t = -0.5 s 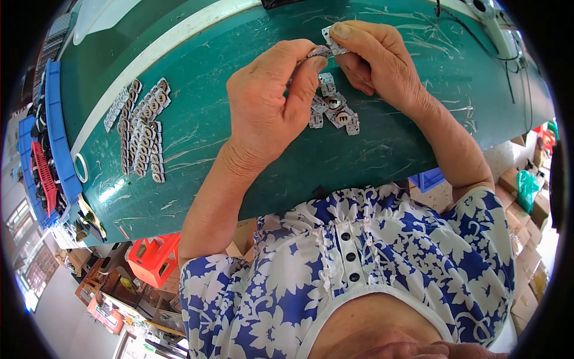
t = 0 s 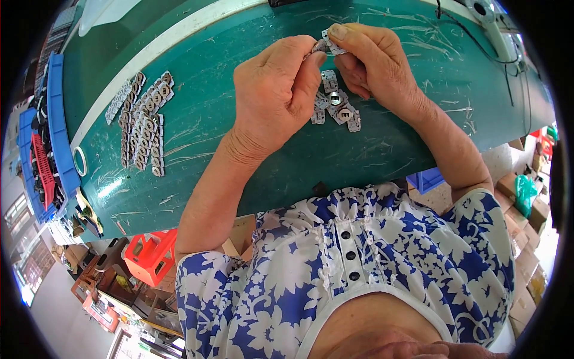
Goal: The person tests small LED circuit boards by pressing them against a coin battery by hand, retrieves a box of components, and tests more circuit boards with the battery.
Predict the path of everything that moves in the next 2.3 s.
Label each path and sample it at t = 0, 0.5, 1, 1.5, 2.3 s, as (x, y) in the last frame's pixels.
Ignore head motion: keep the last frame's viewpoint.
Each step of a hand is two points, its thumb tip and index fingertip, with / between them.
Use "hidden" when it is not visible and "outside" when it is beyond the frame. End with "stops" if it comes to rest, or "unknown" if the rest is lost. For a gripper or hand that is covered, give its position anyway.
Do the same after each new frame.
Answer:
strip of small LED circuit boards: (317, 48) (319, 61) (321, 65) (321, 78) (311, 41)
small white LED circuit board: (333, 41) (336, 47) (338, 58) (346, 71) (335, 40)
left hand: (314, 56)/(316, 47) (317, 62)/(323, 59) (317, 71)/(326, 64) (325, 74)/(326, 80) (310, 50)/(313, 37)
right hand: (338, 28)/(356, 63) (332, 51)/(354, 71) (335, 60)/(355, 80) (340, 63)/(355, 96) (341, 31)/(360, 67)

